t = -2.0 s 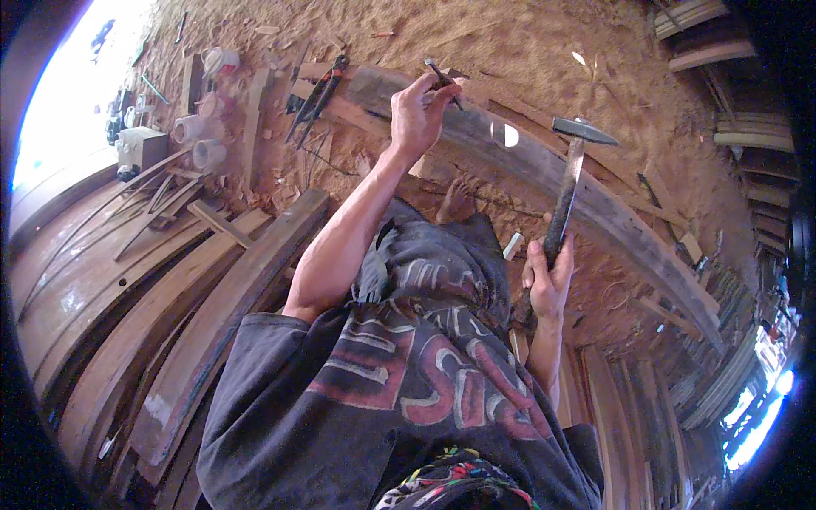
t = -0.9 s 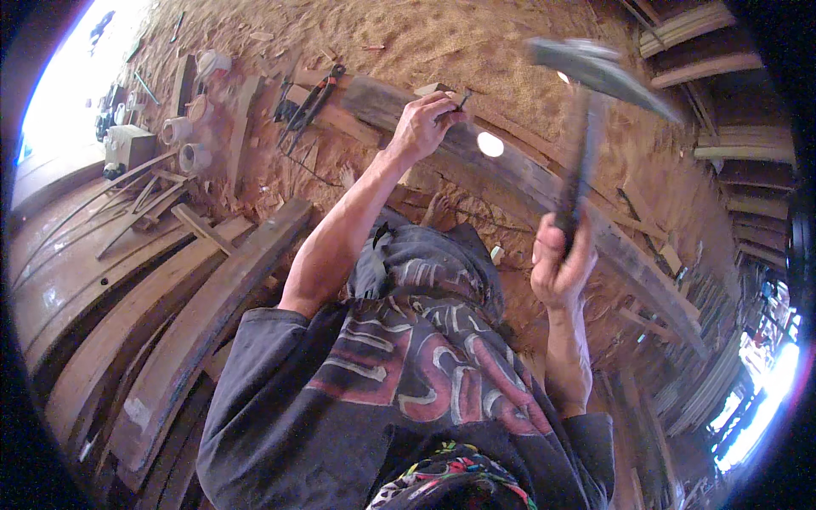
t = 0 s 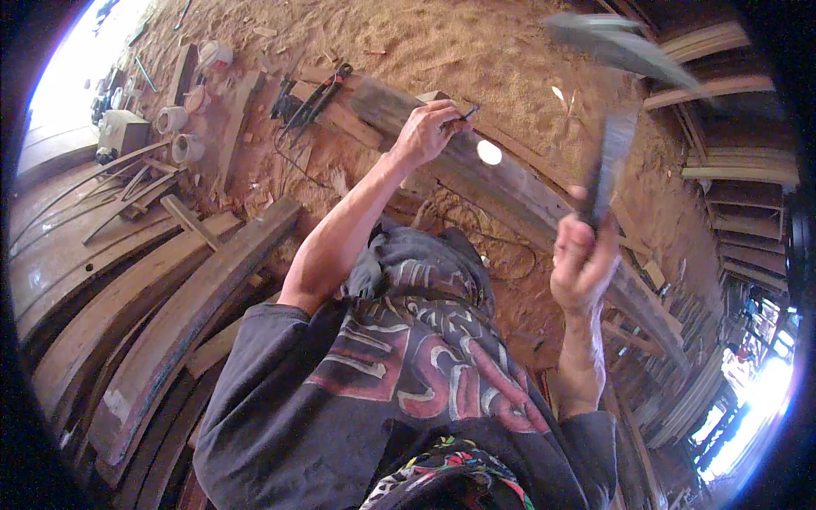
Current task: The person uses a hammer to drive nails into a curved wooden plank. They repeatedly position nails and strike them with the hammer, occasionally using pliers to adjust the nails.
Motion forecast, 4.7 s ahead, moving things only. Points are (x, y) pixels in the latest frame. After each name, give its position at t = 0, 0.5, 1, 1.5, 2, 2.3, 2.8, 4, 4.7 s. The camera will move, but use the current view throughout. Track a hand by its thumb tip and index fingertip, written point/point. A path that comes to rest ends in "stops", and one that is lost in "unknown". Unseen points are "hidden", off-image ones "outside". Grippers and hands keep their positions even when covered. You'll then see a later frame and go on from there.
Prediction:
hammer with dark wooden handle: (609, 147) (590, 163) (573, 185) (571, 186) (588, 204) (565, 203) (564, 191) (546, 179) (571, 235)
large nail-like steel punch: (464, 117) (468, 119) (463, 114) (452, 99) (463, 96) (464, 102) (474, 107) (496, 121) (539, 139)
left hand: (462, 128)/(463, 117) (470, 128)/(469, 117) (472, 119)/(470, 114) (460, 86)/(450, 89) (464, 95)/(468, 94) (462, 102)/(468, 100) (477, 108)/(479, 105) (490, 129)/(486, 125) (543, 143)/(540, 137)
right hand: (567, 221)/(572, 200) (554, 220)/(557, 206) (553, 202)/(557, 205) (549, 196)/(555, 202) (557, 214)/(566, 203) (543, 227)/(548, 213) (543, 219)/(546, 205) (541, 207)/(539, 206) (558, 250)/(547, 243)

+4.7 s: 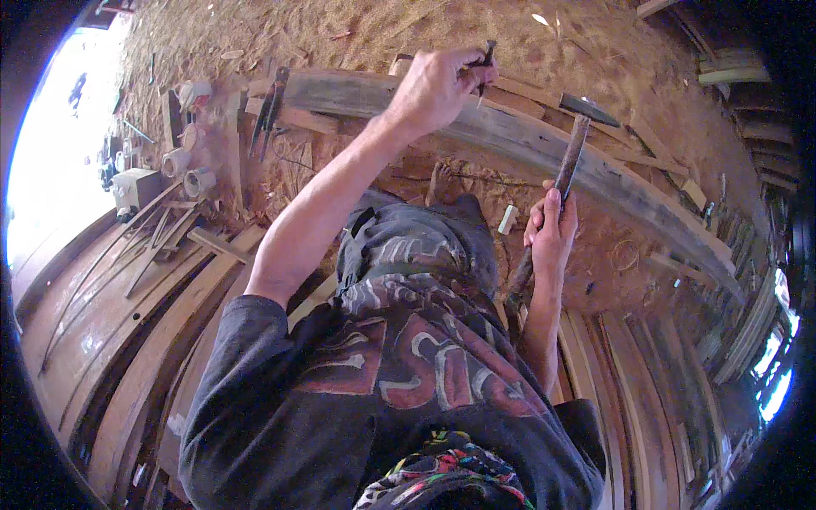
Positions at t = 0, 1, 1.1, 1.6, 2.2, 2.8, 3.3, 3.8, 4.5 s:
hammer with dark wooden handle: (567, 170) (568, 161) (581, 156) (646, 152) (636, 136) (581, 193) (564, 212) (585, 227) (589, 248)
large nail-like steel punch: (486, 70) (501, 94) (500, 94) (500, 90) (501, 92) (484, 100) (502, 100) (532, 124) (534, 143)
left hand: (490, 72)/(488, 67) (505, 107)/(501, 96) (506, 105)/(502, 95) (506, 101)/(504, 92) (503, 105)/(505, 95) (488, 106)/(494, 101) (504, 101)/(505, 97) (512, 126)/(526, 123) (525, 153)/(521, 141)
right hand: (555, 191)/(543, 185) (553, 201)/(549, 191) (559, 201)/(557, 188) (581, 197)/(594, 178) (582, 192)/(596, 179) (559, 231)/(556, 226) (547, 236)/(538, 232) (551, 248)/(547, 240) (544, 263)/(545, 253)

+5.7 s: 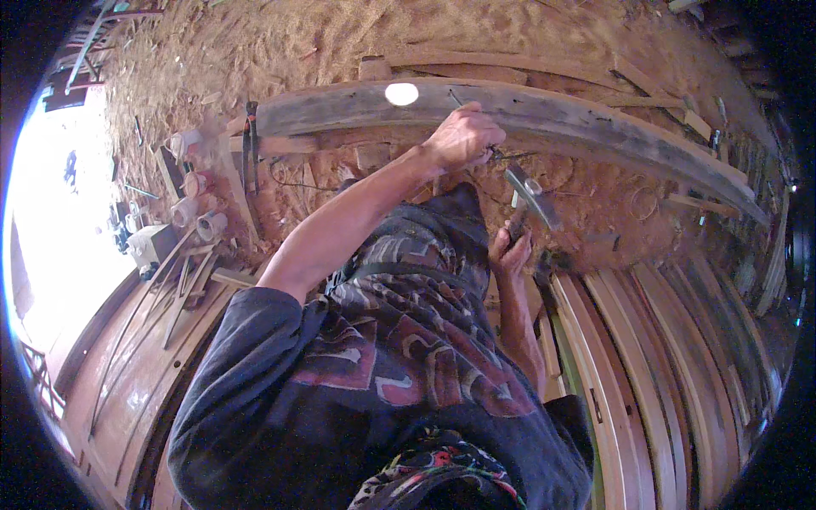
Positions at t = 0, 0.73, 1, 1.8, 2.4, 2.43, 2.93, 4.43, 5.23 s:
hammer with dark wooden handle: (520, 214) (531, 185) (394, 165) (182, 227) (223, 130) (228, 129) (269, 126) (273, 130) (270, 122)
black and orange pliers: (250, 142) (250, 142) (250, 142) (249, 137) (256, 130) (268, 126) (250, 109) (243, 79) (313, 94)
large nail-like steel punch: (491, 150) (484, 167) hidden hidden hidden hidden hidden hidden hidden
left hand: (488, 151)/(490, 144) (495, 176)/(491, 154) (405, 154)/(396, 147) (172, 193)/(177, 198) (244, 96)/(234, 102) (250, 93)/(239, 98) (287, 86)/(280, 97) (289, 94)/(282, 99) (282, 92)/(279, 100)
right hand: (499, 227)/(511, 215) (509, 213)/(509, 203) (435, 198)/(429, 189) (248, 165)/(256, 170) (361, 205)/(357, 171) (379, 203)/(374, 168) (360, 154)/(360, 140) (338, 91)/(343, 83) (429, 149)/(423, 124)

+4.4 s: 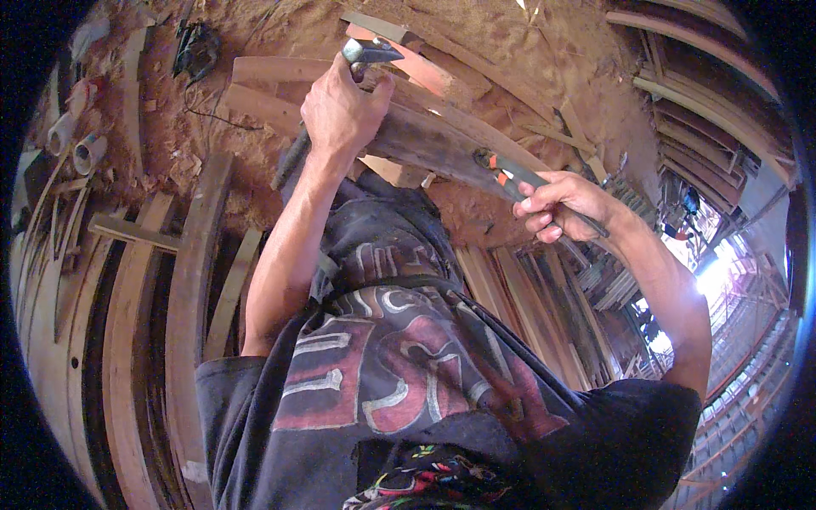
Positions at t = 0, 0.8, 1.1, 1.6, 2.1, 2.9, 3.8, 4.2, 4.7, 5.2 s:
hammer with dark wooden handle: (329, 108) (323, 90) (293, 63) (280, 43) (294, 39) (316, 41) (256, 68) (381, 176) (408, 200) (431, 211)
black and orange pliers: (529, 187) (511, 195) (515, 198) (552, 192) (525, 211) (547, 201) (593, 232) (603, 216) (578, 182) (552, 178)
left hand: (386, 80)/(354, 68) (375, 69)/(341, 61) (335, 55)/(302, 46) (314, 43)/(285, 33) (329, 44)/(299, 33) (352, 46)/(318, 34) (313, 30)/(267, 21) (419, 146)/(377, 125) (426, 163)/(407, 164) (440, 182)/(431, 179)
right hand: (531, 210)/(525, 190) (522, 244)/(522, 220) (490, 236)/(503, 220) (528, 218)/(536, 215) (532, 247)/(525, 236) (537, 219)/(540, 212) (582, 252)/(591, 245) (593, 226)/(588, 227) (579, 197)/(580, 188) (563, 191)/(559, 187)

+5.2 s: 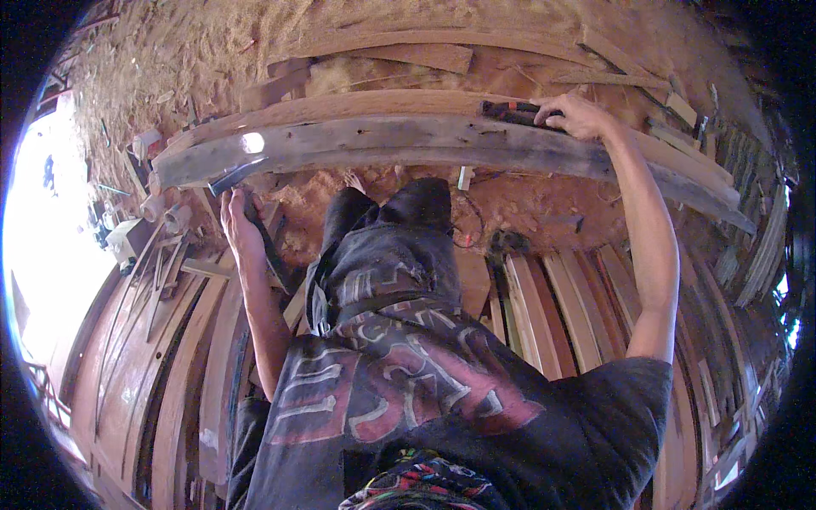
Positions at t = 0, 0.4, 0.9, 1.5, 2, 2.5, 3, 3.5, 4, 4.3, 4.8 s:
hammer with dark wooden handle: (252, 214) (281, 213) (293, 162) (489, 171) (236, 173) (327, 165) (210, 183) (501, 204) (530, 195) (552, 191) (559, 180)
large nail-like steel punch: hidden hidden hidden (210, 221) (173, 200) (179, 186) (173, 222) (235, 160) (398, 104) (411, 105) (410, 106)
left hand: (232, 189)/(244, 188) (245, 178)/(256, 171) (248, 158)/(260, 147) (187, 208)/(189, 196) (180, 191)/(172, 189) (181, 178)/(182, 173) (166, 219)/(161, 213) (231, 164)/(233, 147) (403, 105)/(406, 98) (404, 109)/(412, 101) (407, 114)/(411, 103)
right hand: (547, 124)/(540, 122) (539, 83)/(535, 77) (339, 229)/(344, 185) (515, 210)/(522, 181) (262, 194)/(276, 169) (339, 194)/(353, 161) (232, 203)/(242, 180) (510, 240)/(523, 225) (538, 231)/(546, 223) (555, 231)/(555, 229) (551, 232)/(554, 223)

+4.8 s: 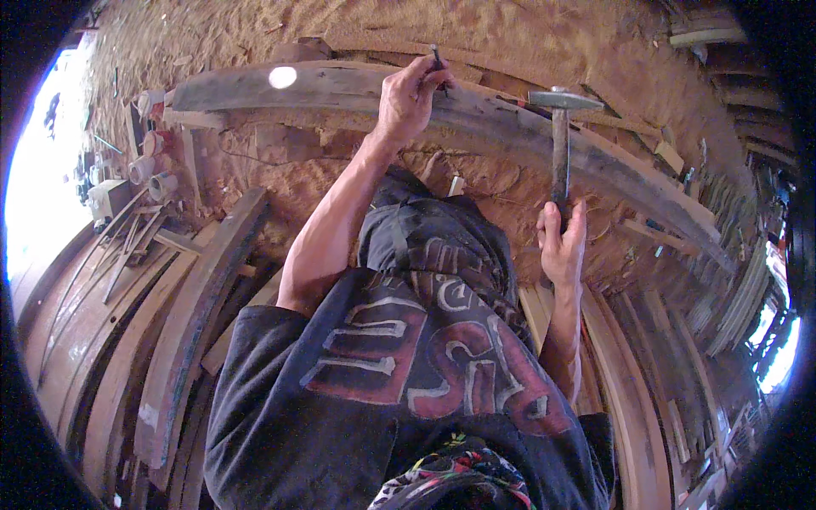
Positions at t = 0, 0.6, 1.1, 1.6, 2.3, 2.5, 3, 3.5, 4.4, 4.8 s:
hammer with dark wooden handle: (560, 159) (586, 58) (568, 81) (539, 63) (564, 77) (563, 103) (556, 105) (548, 102) (566, 116) (586, 175)
large nail-like steel punch: (440, 69) (442, 75) (450, 77) (439, 79) (440, 78) (435, 77) (429, 76) (431, 74) (465, 73) (484, 75)
left hand: (436, 76)/(443, 66) (434, 89)/(445, 73) (440, 89)/(450, 80) (435, 89)/(440, 80) (437, 88)/(439, 78) (441, 81)/(442, 71) (428, 50)/(428, 63) (435, 46)/(430, 54) (478, 65)/(476, 61) (482, 85)/(484, 80)
right hand: (550, 206)/(551, 202) (564, 152)/(578, 107) (548, 150)/(568, 116) (565, 128)/(579, 98) (559, 131)/(561, 123) (543, 123)/(548, 120) (514, 121)/(534, 122) (512, 116)/(530, 111) (526, 123)/(542, 116) (546, 183)/(546, 187)

